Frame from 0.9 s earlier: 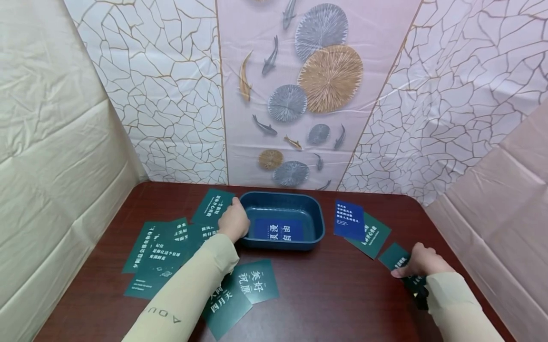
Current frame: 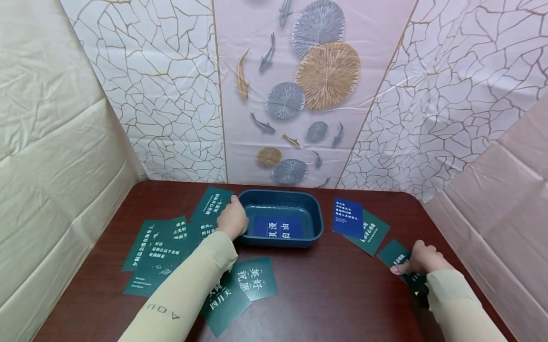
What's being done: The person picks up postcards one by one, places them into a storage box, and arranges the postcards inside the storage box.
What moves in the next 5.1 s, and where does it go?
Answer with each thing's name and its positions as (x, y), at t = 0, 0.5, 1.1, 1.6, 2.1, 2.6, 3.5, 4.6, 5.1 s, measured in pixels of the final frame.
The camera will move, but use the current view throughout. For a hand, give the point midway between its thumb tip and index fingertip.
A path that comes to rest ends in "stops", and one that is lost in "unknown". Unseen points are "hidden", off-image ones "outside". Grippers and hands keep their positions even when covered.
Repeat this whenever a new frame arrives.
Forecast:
green postcard with four text lines: (405, 266) (407, 268) (409, 268) (410, 268) (412, 269) (408, 267) (378, 241) (340, 203) (325, 202)
right hand: (408, 257) (410, 257) (412, 258) (410, 256) (413, 255) (415, 248) (389, 222) (359, 193) (344, 191)

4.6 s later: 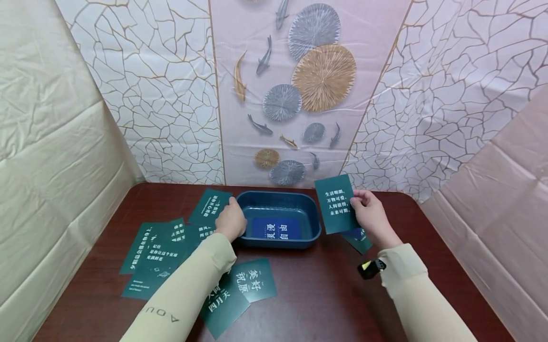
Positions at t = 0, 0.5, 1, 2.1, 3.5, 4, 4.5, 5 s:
green postcard with four text lines: (337, 203) (323, 202) (312, 202) (298, 204) (284, 211) (284, 211) (282, 212) (278, 216)
right hand: (356, 194) (341, 192) (330, 192) (311, 192) (294, 201) (296, 202) (292, 204) (287, 207)

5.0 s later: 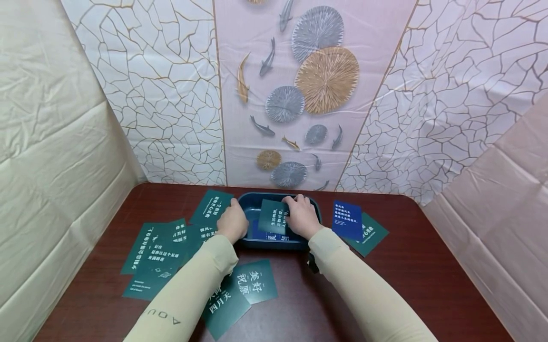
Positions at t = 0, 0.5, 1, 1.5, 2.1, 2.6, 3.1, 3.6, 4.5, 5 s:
green postcard with four text lines: (279, 218) (275, 225) (274, 227) (275, 231) stops
right hand: (289, 208) (283, 214) (282, 221) (282, 224) (283, 222) (309, 195) (343, 201) (353, 217) stops

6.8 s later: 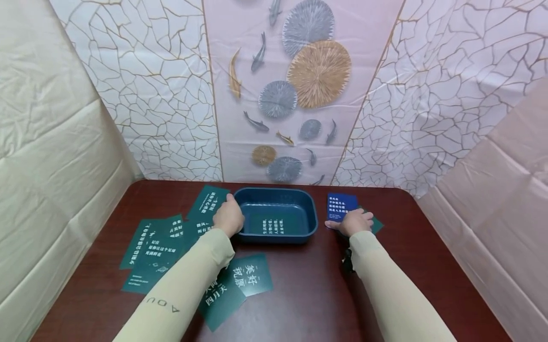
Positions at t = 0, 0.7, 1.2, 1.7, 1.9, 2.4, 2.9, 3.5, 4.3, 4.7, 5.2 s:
blue postcard with small white text: (343, 212) (342, 210) (342, 208) (344, 195) (339, 186) (326, 181) (315, 185) (296, 195) (283, 206) (280, 206) (276, 211)
right hand: (349, 218) (356, 217) (361, 210) (364, 195) (359, 188) (346, 183) (335, 184) (315, 191) (299, 198) (298, 200) (293, 203)

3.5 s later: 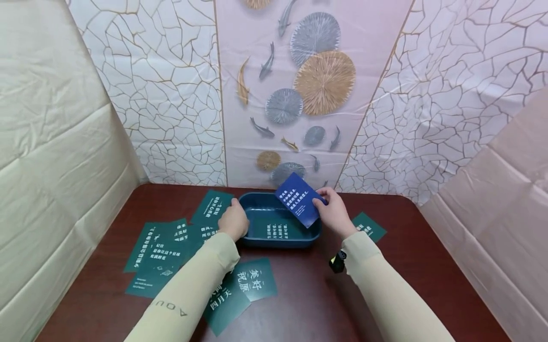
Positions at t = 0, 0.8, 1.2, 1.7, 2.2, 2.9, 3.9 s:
blue postcard with small white text: (301, 199) (288, 210) (285, 211) (281, 215) (278, 222) (277, 227) (276, 229)
right hand: (319, 196) (303, 203) (302, 205) (297, 207) (294, 212) (291, 218) (290, 221)

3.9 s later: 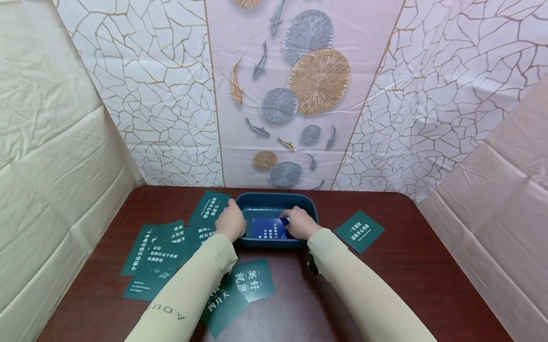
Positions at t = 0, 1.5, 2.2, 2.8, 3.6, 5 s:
green postcard with two text lines: (359, 232) (359, 232) (357, 232) (356, 229) (354, 226) (346, 220)
right hand: (287, 220) (347, 191) (367, 223) (362, 224) (363, 222) (367, 219)

